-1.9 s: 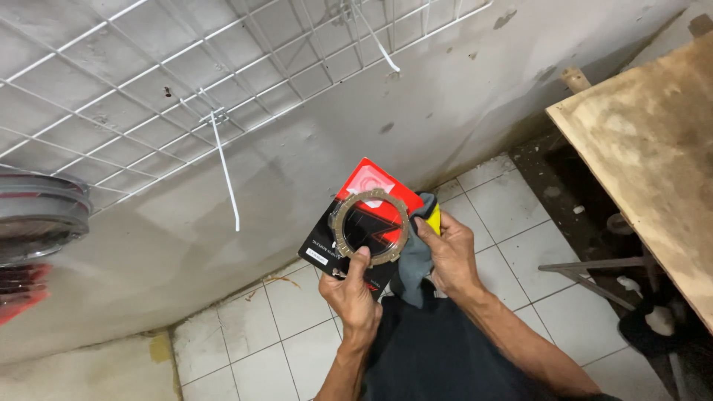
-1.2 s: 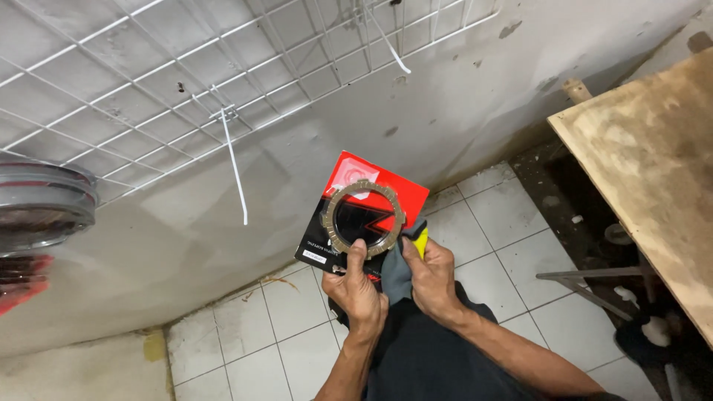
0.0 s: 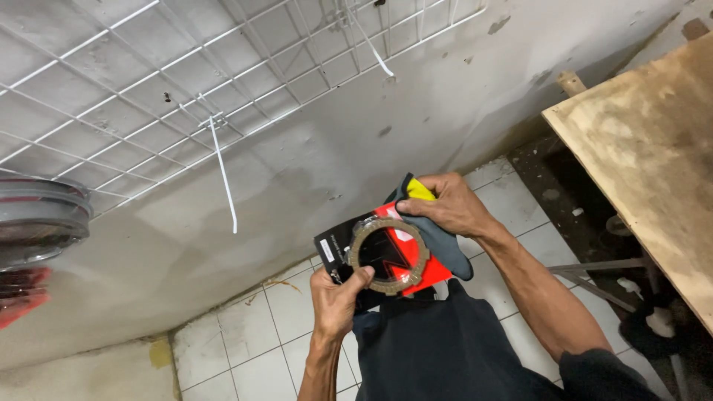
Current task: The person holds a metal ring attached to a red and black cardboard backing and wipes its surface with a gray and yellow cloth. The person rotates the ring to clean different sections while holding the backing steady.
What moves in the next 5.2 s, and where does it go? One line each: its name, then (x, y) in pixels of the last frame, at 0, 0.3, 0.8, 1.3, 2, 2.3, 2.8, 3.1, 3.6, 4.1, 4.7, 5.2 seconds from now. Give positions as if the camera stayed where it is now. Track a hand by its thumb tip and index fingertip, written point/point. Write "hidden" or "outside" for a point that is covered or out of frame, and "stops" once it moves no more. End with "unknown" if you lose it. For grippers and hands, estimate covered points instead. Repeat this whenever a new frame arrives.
metal ring on red and black card: (385, 255) (361, 248) (356, 225) (373, 248) (366, 251) (364, 249) (355, 239) (359, 238) (368, 253) (385, 274) (352, 250) (354, 245)
gray and yellow cloth: (432, 225) (423, 228) (403, 244) (421, 230) (425, 259) (420, 248) (418, 271) (421, 264) (427, 252) (428, 239) (420, 282) (418, 261)
left hand: (366, 274)/(363, 275) (343, 269)/(339, 271) (352, 250)/(344, 242) (356, 266)/(355, 243) (357, 259)/(354, 250) (352, 255)/(350, 248) (344, 250)/(343, 242) (347, 249)/(346, 241) (358, 261)/(358, 254) (373, 279)/(374, 277) (343, 261)/(342, 256) (345, 254)/(343, 248)
right hand: (404, 208)/(422, 213) (394, 212)/(410, 221) (403, 218)/(395, 221) (398, 211)/(412, 224) (404, 235)/(419, 250) (403, 232)/(419, 246) (390, 258)/(403, 251) (394, 251)/(405, 250) (396, 225)/(416, 245) (393, 226)/(412, 233) (387, 262)/(405, 268) (393, 244)/(406, 249)

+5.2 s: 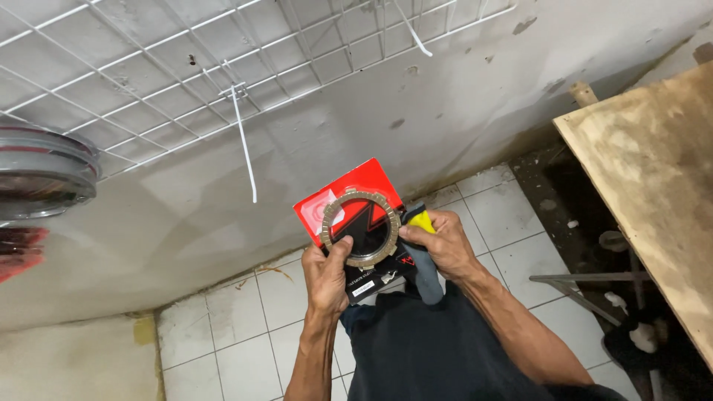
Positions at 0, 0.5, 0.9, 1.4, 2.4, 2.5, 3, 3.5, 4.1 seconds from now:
metal ring on red and black card: (360, 229) (346, 226) (351, 223) (353, 229) (375, 251) (382, 259) (396, 266) (369, 248) (356, 233)
gray and yellow cloth: (422, 251) (413, 261) (405, 255) (417, 248) (433, 239) (430, 227) (389, 197) (412, 208) (414, 256)
left hand: (350, 238)/(349, 232) (335, 239)/(332, 233) (345, 234)/(338, 226) (345, 240)/(339, 232) (367, 259)/(365, 255) (374, 264)/(374, 262) (379, 272)/(383, 269) (362, 251)/(362, 247) (352, 247)/(347, 228)
right hand: (398, 232)/(411, 238) (397, 229)/(408, 237) (382, 241)/(396, 238) (405, 223)/(415, 229) (404, 214)/(417, 222) (399, 206)/(412, 210) (378, 223)/(405, 215) (395, 208)/(399, 211) (395, 242)/(406, 251)

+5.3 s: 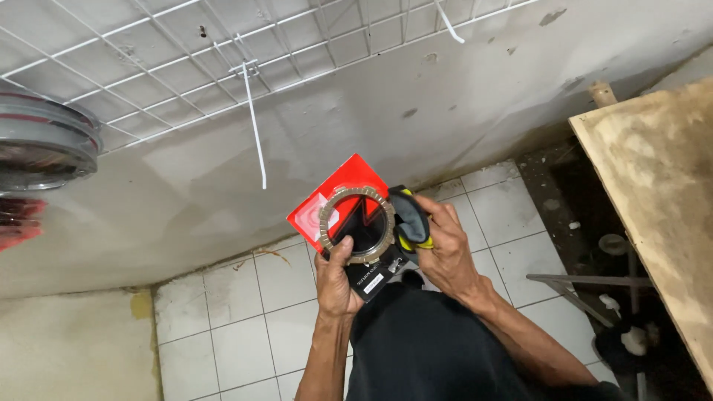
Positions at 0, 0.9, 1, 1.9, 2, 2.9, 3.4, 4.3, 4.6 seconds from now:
metal ring on red and black card: (355, 225) (355, 221) (358, 220) (382, 219) (380, 226) (386, 225) (384, 232) stops
gray and yellow cloth: (410, 219) (418, 223) (425, 224) (424, 248) (409, 250) (398, 262) (416, 241) (401, 233) (401, 248)
left hand: (349, 241)/(346, 224) (347, 234)/(346, 222) (351, 232)/(348, 221) (375, 234)/(374, 228) (374, 232)/(377, 227) (348, 242)/(377, 237) (382, 242)/(385, 242) (376, 243)/(383, 245) (335, 232)/(375, 242)
right hand: (411, 225)/(399, 212) (408, 244)/(408, 247) (412, 249)/(408, 252) (411, 252)/(395, 257) (418, 248)/(414, 256) (382, 258)/(375, 255) (413, 212)/(400, 197) (406, 235)/(388, 213) (406, 259)/(377, 263)

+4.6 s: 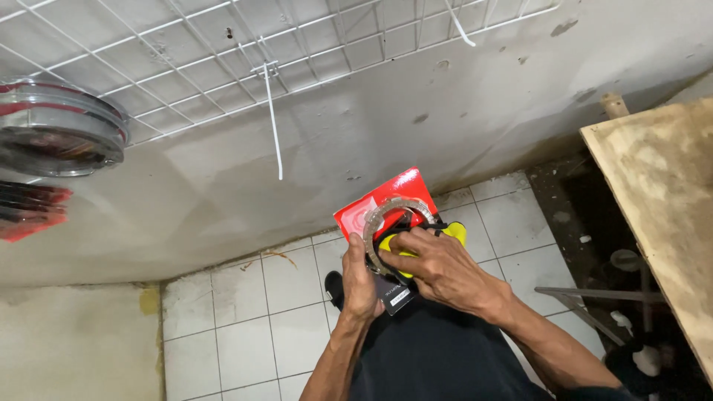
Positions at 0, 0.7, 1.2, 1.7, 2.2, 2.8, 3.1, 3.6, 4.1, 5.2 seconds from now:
metal ring on red and black card: (397, 233) (397, 230) (393, 228) (392, 228) (387, 229) (389, 227) (392, 224) (392, 229) (393, 228) (380, 224)
gray and yellow cloth: (410, 247) (410, 255) (404, 227) (411, 222) (401, 221) (401, 230) (401, 234) (403, 220) (405, 226) (415, 251)
left hand: (345, 229)/(384, 241) (353, 235)/(382, 246) (341, 230)/(379, 234) (343, 228)/(379, 238) (338, 229)/(376, 236) (340, 231)/(380, 237) (339, 228)/(380, 238) (344, 231)/(378, 244) (343, 232)/(378, 243) (327, 222)/(362, 229)
right hand: (415, 259)/(385, 262) (413, 267)/(383, 253) (414, 241)/(396, 223) (417, 240)/(392, 219) (413, 228)/(391, 208) (423, 233)/(400, 205) (412, 242)/(385, 230) (419, 233)/(396, 213) (417, 239)/(389, 223) (443, 256)/(407, 245)

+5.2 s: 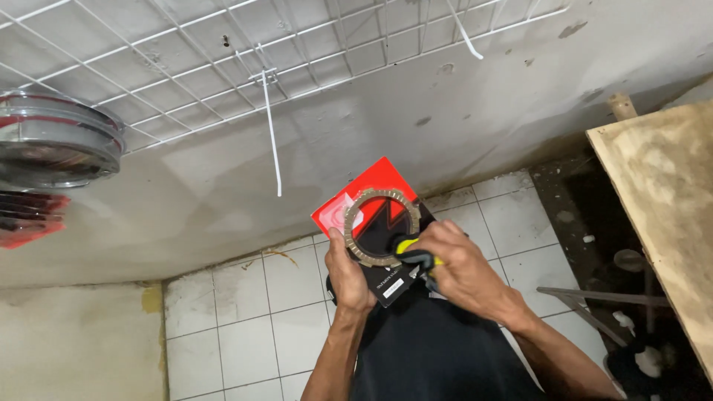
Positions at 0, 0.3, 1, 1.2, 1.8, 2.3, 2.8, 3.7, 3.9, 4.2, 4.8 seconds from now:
metal ring on red and black card: (381, 228) (379, 227) (404, 263) (399, 262) (402, 264) (406, 262) (396, 252) (392, 251) (389, 250) (400, 254) (403, 264)
gray and yellow cloth: (416, 256) (459, 240) (443, 216) (450, 232) (440, 220) (443, 211) (448, 234) (447, 230) (447, 233) (449, 222) (447, 223)
left hand: (327, 226)/(363, 233) (353, 232)/(363, 228) (388, 270)/(395, 255) (381, 269)/(391, 258) (395, 264)/(391, 271) (393, 265)/(391, 274) (381, 252)/(378, 261) (377, 253)/(375, 258) (372, 255)/(371, 260) (390, 251)/(386, 260) (392, 264)/(384, 275)
right hand: (444, 261)/(408, 249) (471, 230)/(465, 229) (430, 220)/(424, 206) (431, 231)/(425, 221) (416, 226)/(420, 211) (417, 207)/(422, 207) (433, 231)/(431, 227) (427, 232)/(427, 220) (428, 240)/(428, 227) (428, 222)/(432, 219) (429, 233)/(431, 214)

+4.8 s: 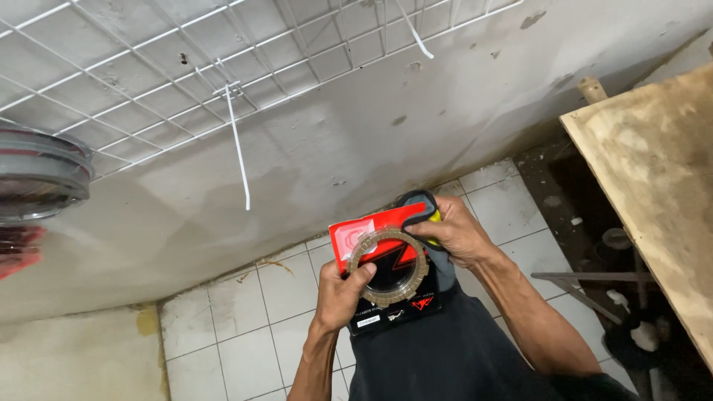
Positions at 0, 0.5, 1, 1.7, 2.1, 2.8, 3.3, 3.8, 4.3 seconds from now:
metal ring on red and black card: (387, 267) (394, 265) (399, 272) (397, 276) (390, 278) (362, 256) (354, 249) (362, 245) (363, 246)
gray and yellow cloth: (427, 223) (446, 195) (424, 227) (408, 219) (409, 216) (422, 240) (418, 243) (420, 241) (424, 231)
left hand: (376, 268)/(369, 281) (387, 263)/(379, 277) (389, 271)/(383, 283) (384, 279)/(390, 274) (374, 280)/(371, 289) (349, 255)/(348, 264) (337, 256)/(341, 254) (345, 254)/(347, 255) (350, 255)/(350, 258)
right hand: (410, 234)/(410, 215) (419, 232)/(377, 224) (404, 232)/(389, 230) (416, 234)/(397, 227) (402, 240)/(403, 229) (394, 228)/(400, 232) (421, 259)/(407, 246) (403, 258)/(404, 236) (408, 240)/(411, 221)

